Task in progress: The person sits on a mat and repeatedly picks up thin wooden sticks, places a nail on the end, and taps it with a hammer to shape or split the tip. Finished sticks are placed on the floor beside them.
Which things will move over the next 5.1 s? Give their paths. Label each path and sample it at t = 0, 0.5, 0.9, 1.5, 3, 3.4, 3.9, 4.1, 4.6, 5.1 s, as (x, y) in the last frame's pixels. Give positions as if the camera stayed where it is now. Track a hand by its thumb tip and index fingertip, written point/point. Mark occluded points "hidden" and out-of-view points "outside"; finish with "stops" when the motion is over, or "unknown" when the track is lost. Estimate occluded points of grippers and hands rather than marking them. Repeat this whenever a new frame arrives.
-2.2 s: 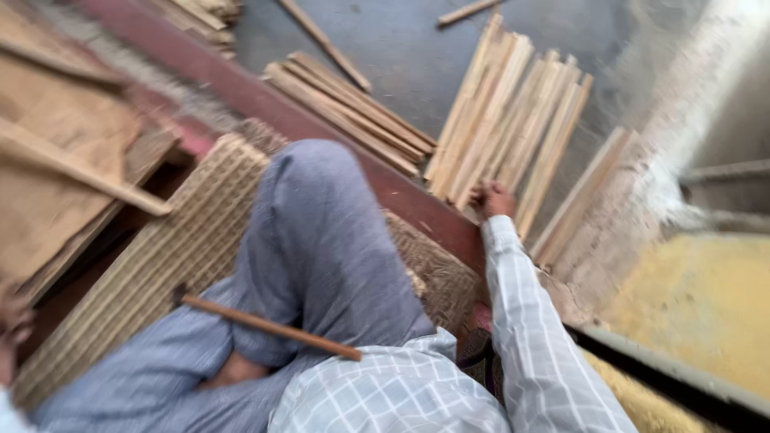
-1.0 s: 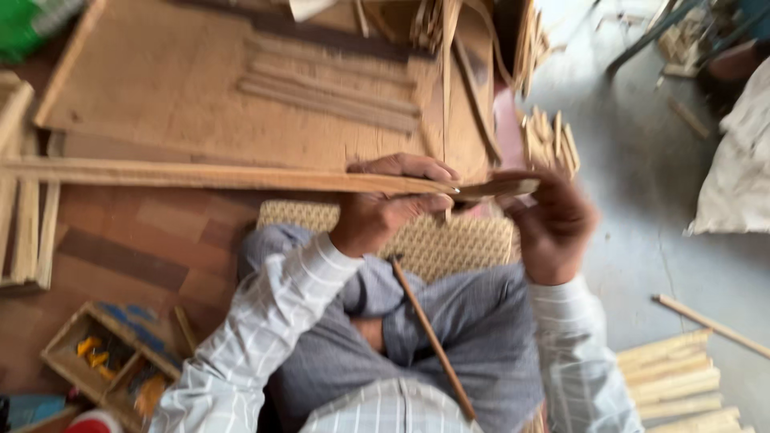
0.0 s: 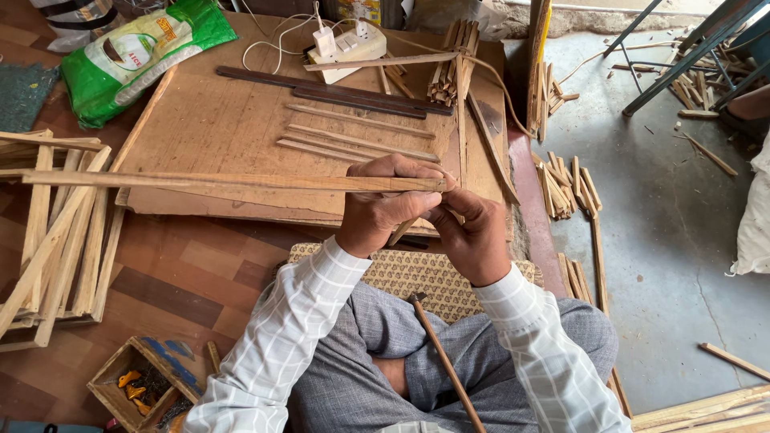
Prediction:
small hammer with wooden handle: (445, 362) (435, 342) (438, 352) (575, 165) (496, 196) (434, 362) (431, 374) stops
long thin wooden stick: (238, 182) (228, 154) (225, 142) (225, 142) (221, 137) (276, 78) (343, 53) (329, 51) (302, 74) (315, 103)
thin wooden stick: (407, 226) (398, 212) (389, 210) (395, 204) (427, 202) (388, 204) (352, 205) (346, 205) (251, 123) (219, 157)
L-shaped pair of joined sticks: (462, 132) (462, 132) (462, 132) (462, 132) (462, 132) (462, 132) (454, 153) (454, 150) (459, 102) (464, 217)
left hand: (436, 197)/(438, 185) (424, 171)/(422, 163) (418, 160)/(417, 152) (428, 155)/(427, 149) (418, 152)/(417, 148) (386, 129)/(394, 148) (314, 121)/(342, 152) (292, 124)/(325, 133) (259, 112)/(264, 116) unknown
right hand: (422, 206)/(419, 194) (437, 351)/(443, 327) (447, 373)/(449, 363) (610, 263)/(613, 234) (586, 269)/(582, 244) (453, 358)/(449, 354) (466, 242)/(478, 230) (483, 223)/(491, 209) (584, 166)/(580, 167) (603, 205)/(604, 204)

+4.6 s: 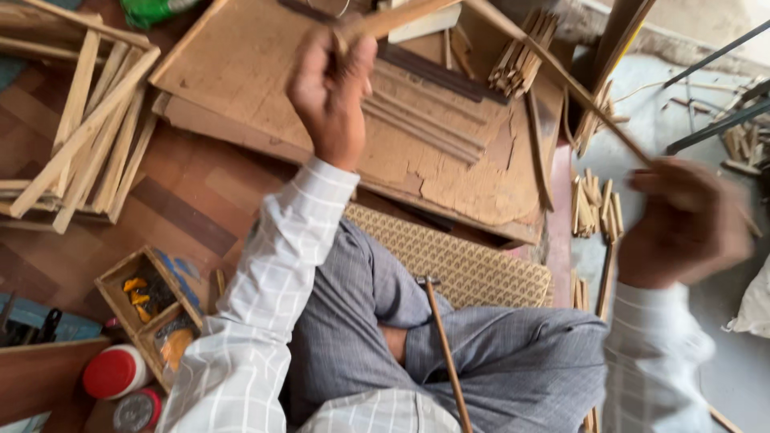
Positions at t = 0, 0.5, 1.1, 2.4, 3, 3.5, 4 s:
small hammer with wooden handle: (446, 355) (446, 355) (446, 355) (446, 355) (446, 355) (442, 344) (642, 247)
long thin wooden stick: (409, 14) (409, 51) (408, 86) (305, 105) (307, 94) (310, 82) (305, 80)
thin wooden stick: (340, 54) (298, 82) (252, 112) (199, 131) (212, 106) (205, 102) (197, 107)
L-shaped pair of joined sticks: (571, 84) (534, 204) (500, 199) (465, 194) (482, 195) (472, 186) (459, 187)
right hand: (660, 185)/(657, 185) (665, 229)/(665, 228) (563, 191)/(568, 175) (477, 178)/(477, 173) (470, 178)/(469, 178) (437, 325)/(449, 300) (624, 310)/(637, 278)

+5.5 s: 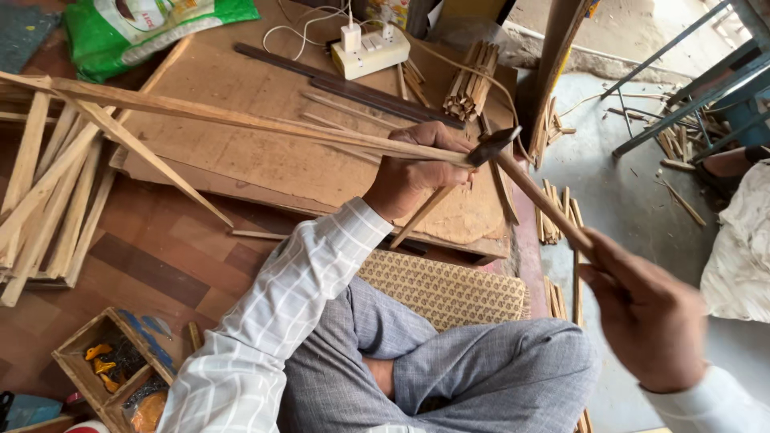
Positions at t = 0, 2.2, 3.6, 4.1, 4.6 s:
small hammer with wooden handle: (547, 210) (433, 376) (433, 376) (431, 360) (593, 201)
long thin wooden stick: (265, 123) (583, 135) (272, 223) (256, 218) (247, 224)
thin wooden stick: (150, 159) hidden (412, 213) (413, 199) (409, 202)
L-shaped pair of joined sticks: (423, 213) (484, 218) (162, 150) (156, 139) (144, 146)
right hand: (594, 269)/(596, 234) (609, 207)/(589, 204) (422, 191)/(431, 184) (433, 391)/(431, 386) (619, 287)/(619, 262)

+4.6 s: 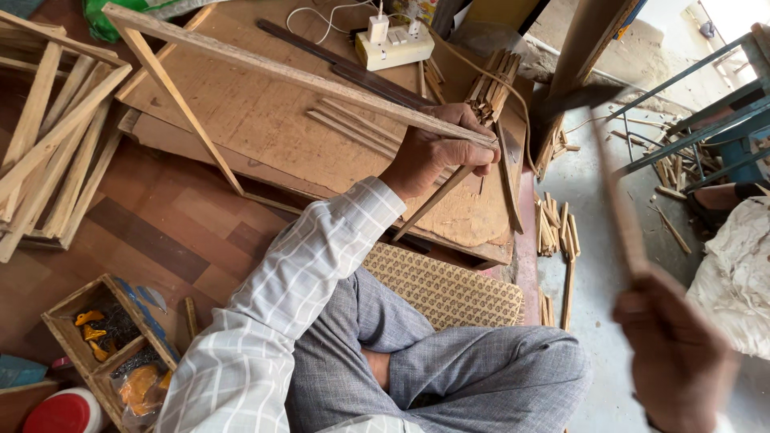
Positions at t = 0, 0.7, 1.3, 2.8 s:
small hammer with wooden handle: (622, 216) (744, 196) (569, 207) (443, 310)
thin wooden stick: (436, 198) (436, 201) (437, 199) outside
L-shaped pair of joined sticks: (180, 111) (183, 113) (180, 120) (140, 78)
left hand: (487, 154)/(484, 146) (485, 150)/(479, 146) (485, 146)/(478, 145) (66, 166)/(61, 140)
right hand: (629, 302)/(631, 278) (617, 300)/(622, 271) (608, 290)/(608, 263) (446, 341)/(445, 334)

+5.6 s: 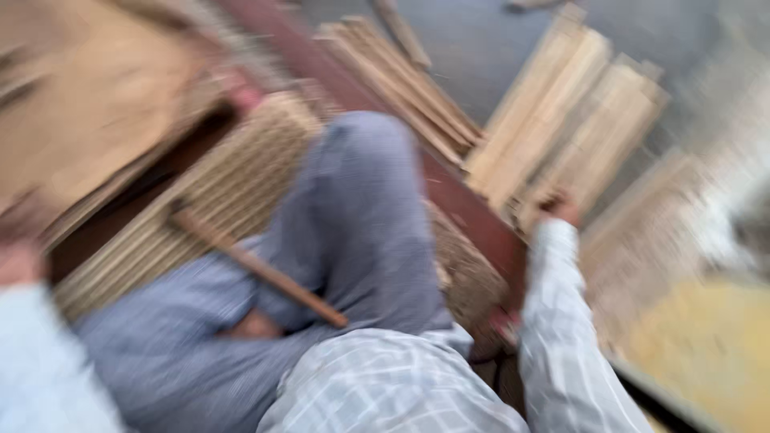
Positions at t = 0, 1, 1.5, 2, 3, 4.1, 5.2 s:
small hammer with wooden handle: (259, 267) (259, 267) (259, 267) (259, 267) (270, 244) outside hidden
thin wooden stick: hidden (112, 209) outside outside hidden hidden hidden
left hand: (37, 213)/(4, 202) (23, 317)/outside outside outside outside outside outside
right hand: (569, 180)/(562, 182) (139, 211)/(117, 185) outside outside (263, 238)/(248, 200) outside outside

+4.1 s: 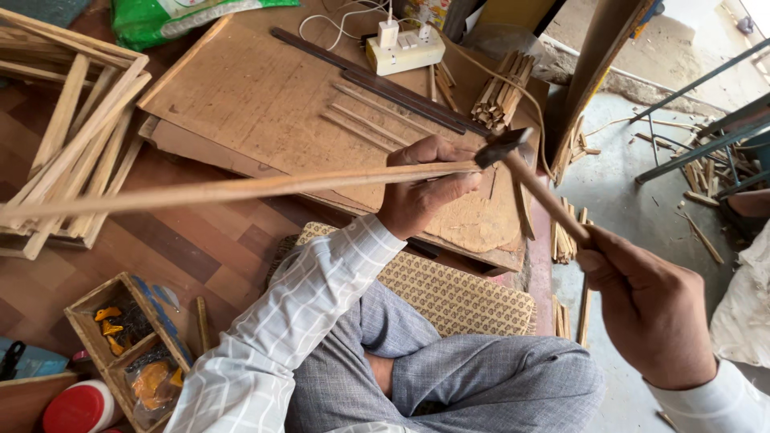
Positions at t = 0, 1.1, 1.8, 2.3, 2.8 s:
small hammer with wooden handle: (551, 207) (646, 204) (595, 212) (444, 356) (431, 370)
long thin wooden stick: (241, 189) (249, 189) (245, 190) (285, 137) (467, 178)
left hand: (472, 174)/(468, 169) (471, 180)/(458, 179) (469, 188)/(462, 179) (467, 151)/(468, 144) (448, 95)/(447, 99)
right hand: (598, 254)/(601, 226) (610, 265)/(609, 241) (585, 259)/(589, 235) (438, 337)/(429, 340) (448, 306)/(452, 290)

